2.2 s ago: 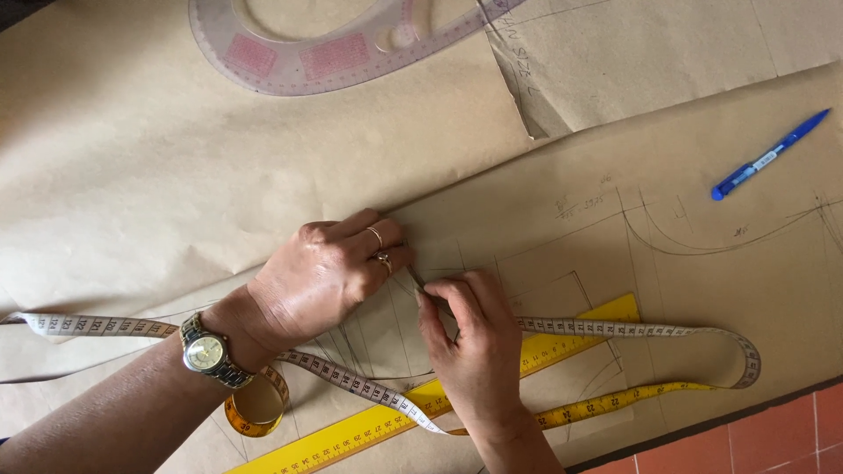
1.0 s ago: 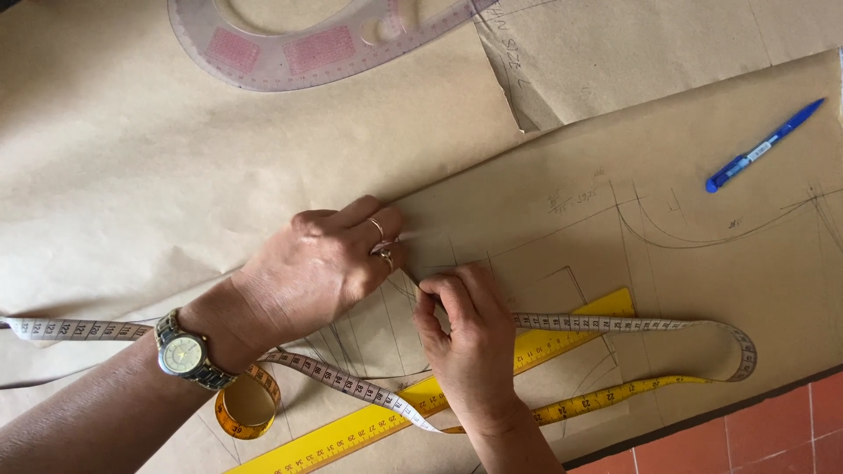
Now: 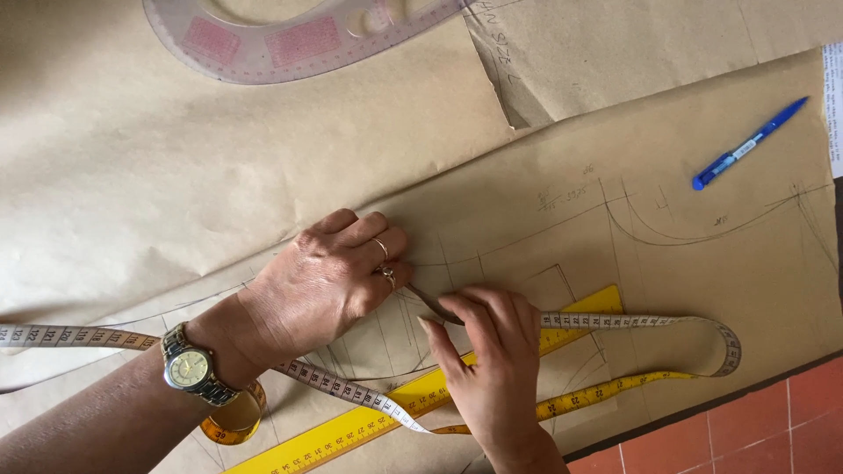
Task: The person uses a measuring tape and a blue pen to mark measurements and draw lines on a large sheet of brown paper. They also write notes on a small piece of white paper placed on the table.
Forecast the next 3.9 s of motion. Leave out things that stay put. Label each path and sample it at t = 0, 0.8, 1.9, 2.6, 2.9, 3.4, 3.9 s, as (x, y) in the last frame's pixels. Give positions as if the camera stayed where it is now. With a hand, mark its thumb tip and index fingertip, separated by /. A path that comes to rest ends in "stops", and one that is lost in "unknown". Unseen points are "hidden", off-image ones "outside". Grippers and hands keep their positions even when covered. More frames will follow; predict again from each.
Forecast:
left hand: (399, 263)/(387, 274) (400, 266)/(390, 274) (406, 277)/(420, 282) (414, 287)/(423, 289) stops
right hand: (424, 316)/(443, 304) (436, 301)/(438, 305) (440, 298)/(439, 302) (460, 317)/(469, 305) (465, 314)/(468, 313) (470, 306)/(471, 310) (474, 303)/(471, 315)

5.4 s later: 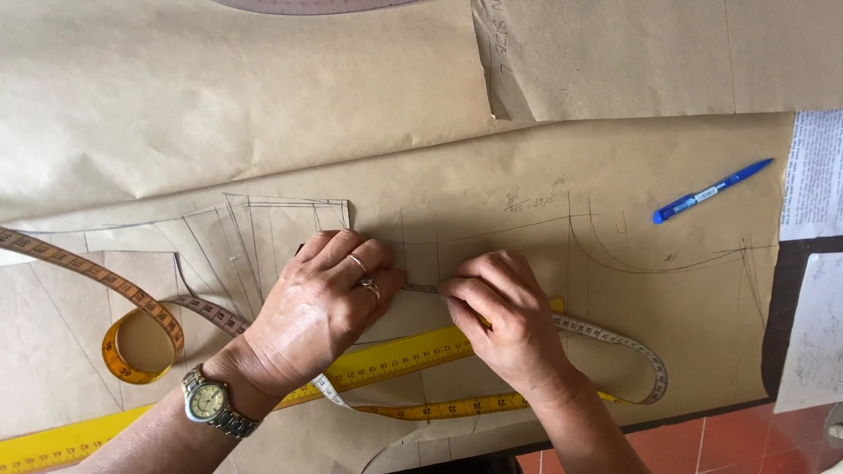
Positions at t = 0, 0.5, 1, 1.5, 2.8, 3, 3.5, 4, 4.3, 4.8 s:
yellow and white measuring tape: (369, 408) (380, 413) (388, 414) (407, 415) (430, 409) (432, 408) (434, 409) (448, 407) (451, 406) (455, 403)
left hand: (393, 277)/(397, 279) (394, 279)/(396, 281) (395, 277)/(391, 282) (421, 288)/(426, 279) (434, 283)/(428, 283) (433, 282)/(428, 284) (434, 286)/(428, 281) (466, 273)/(464, 273) (470, 274)/(469, 271) (476, 272)/(471, 278)
right hand: (446, 284)/(448, 293) (446, 283)/(446, 288) (444, 281)/(446, 287) (447, 281)/(447, 287) (492, 270)/(493, 275) (491, 270)/(492, 274) (492, 266)/(492, 275) (494, 267)/(492, 274) (507, 271)/(501, 264) (544, 263)/(534, 270)

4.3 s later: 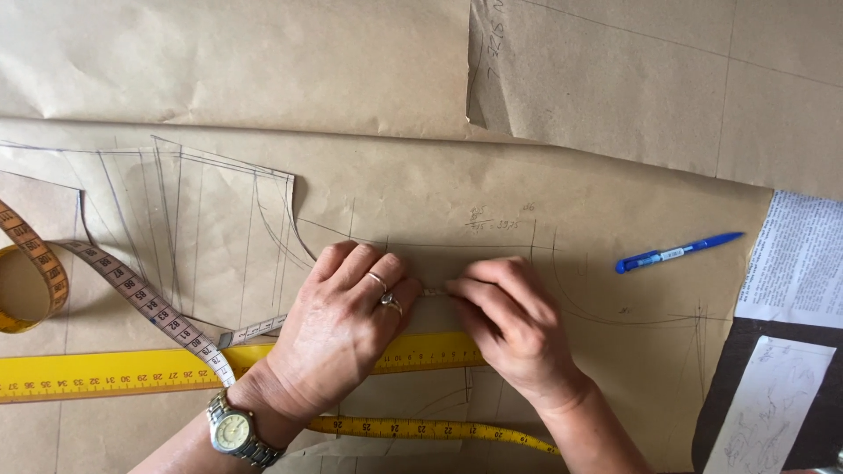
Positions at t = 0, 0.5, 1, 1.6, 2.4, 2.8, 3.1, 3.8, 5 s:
yellow and white measuring tape: (356, 427) (359, 427) (358, 427) (358, 426) (364, 425) (377, 431) (374, 433) (342, 431) (512, 411)
blue pen: (678, 252) (678, 252) (678, 252) (678, 252) (678, 252) (729, 242) (821, 334) (574, 374) outside
left hand: (412, 286)/(413, 282) (419, 285)/(413, 290) (419, 288)/(415, 288) (418, 287)/(415, 291) (422, 292)/(420, 288) (422, 298)/(423, 291) (424, 302)/(425, 296) (427, 389)/(410, 375) unknown
right hand: (453, 290)/(447, 282) (495, 290)/(482, 295) (493, 289)/(480, 293) (493, 289)/(481, 294) (697, 275)/(695, 239) (723, 250)/(734, 247) (774, 302)/(775, 302) (531, 338)/(524, 313) (794, 382)/(794, 370)

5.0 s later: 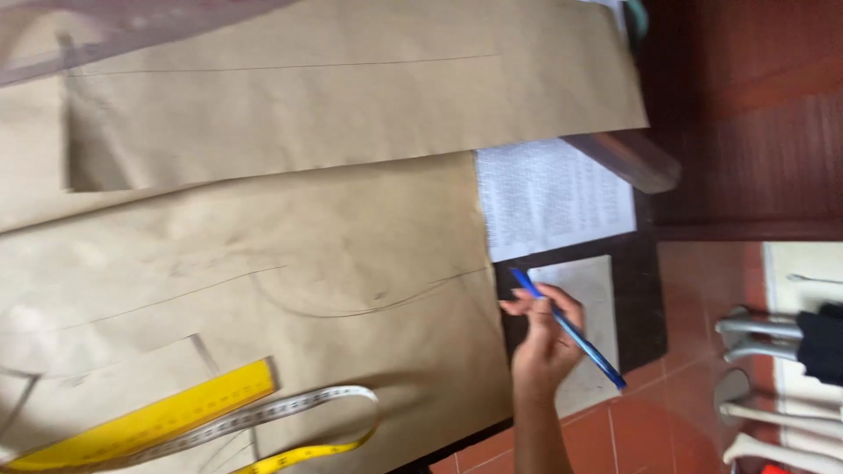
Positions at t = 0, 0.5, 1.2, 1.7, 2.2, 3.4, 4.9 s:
blue pen: (569, 328) (630, 332) (653, 321) (553, 326) (513, 286) (518, 288) (518, 277)
small white note paper: (585, 329) (573, 340) (521, 337) (483, 359) (481, 355) (466, 322) (458, 319)
right hand: (541, 303)/(541, 293) (612, 312)/(624, 303) (618, 296)/(614, 270) (522, 307)/(524, 289) (470, 280)/(461, 268) (473, 280)/(472, 278) (478, 273)/(477, 276)

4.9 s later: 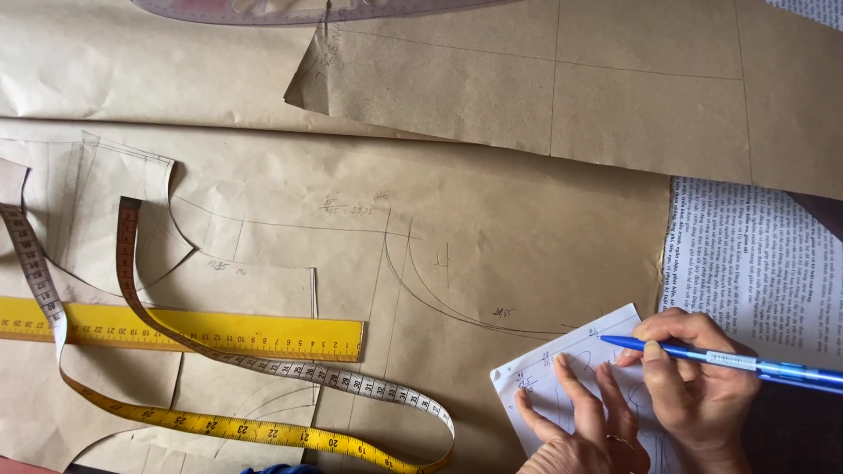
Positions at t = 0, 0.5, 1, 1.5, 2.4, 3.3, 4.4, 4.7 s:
blue pen: (728, 361) (734, 361) (745, 364) (742, 358) (732, 366) (735, 366) (756, 372) (756, 370)
small white note paper: (593, 395) (593, 396) (602, 402) (596, 414) (588, 410) stops
left hand: (586, 408)/(598, 384) (583, 415)/(594, 395) (594, 414)/(603, 389) (598, 446)/(605, 417) stops

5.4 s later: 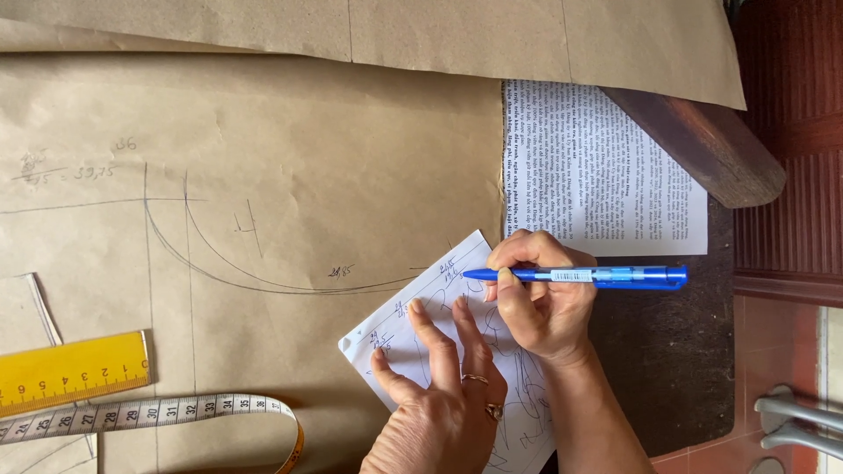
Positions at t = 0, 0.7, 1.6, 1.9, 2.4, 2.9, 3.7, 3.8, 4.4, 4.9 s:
blue pen: (577, 275) (574, 280) (571, 280) (570, 280) (570, 280) (570, 278) (566, 284) (566, 285) (560, 292) (579, 277)
right hand: (500, 269)/(498, 272) (498, 276)/(496, 278) (494, 276)/(490, 278) (492, 277)/(489, 279) (491, 274)/(488, 273) (491, 277)/(489, 282) (488, 286)/(487, 285) (487, 285)/(488, 285) (486, 290)/(482, 290) (504, 278)/(501, 285)

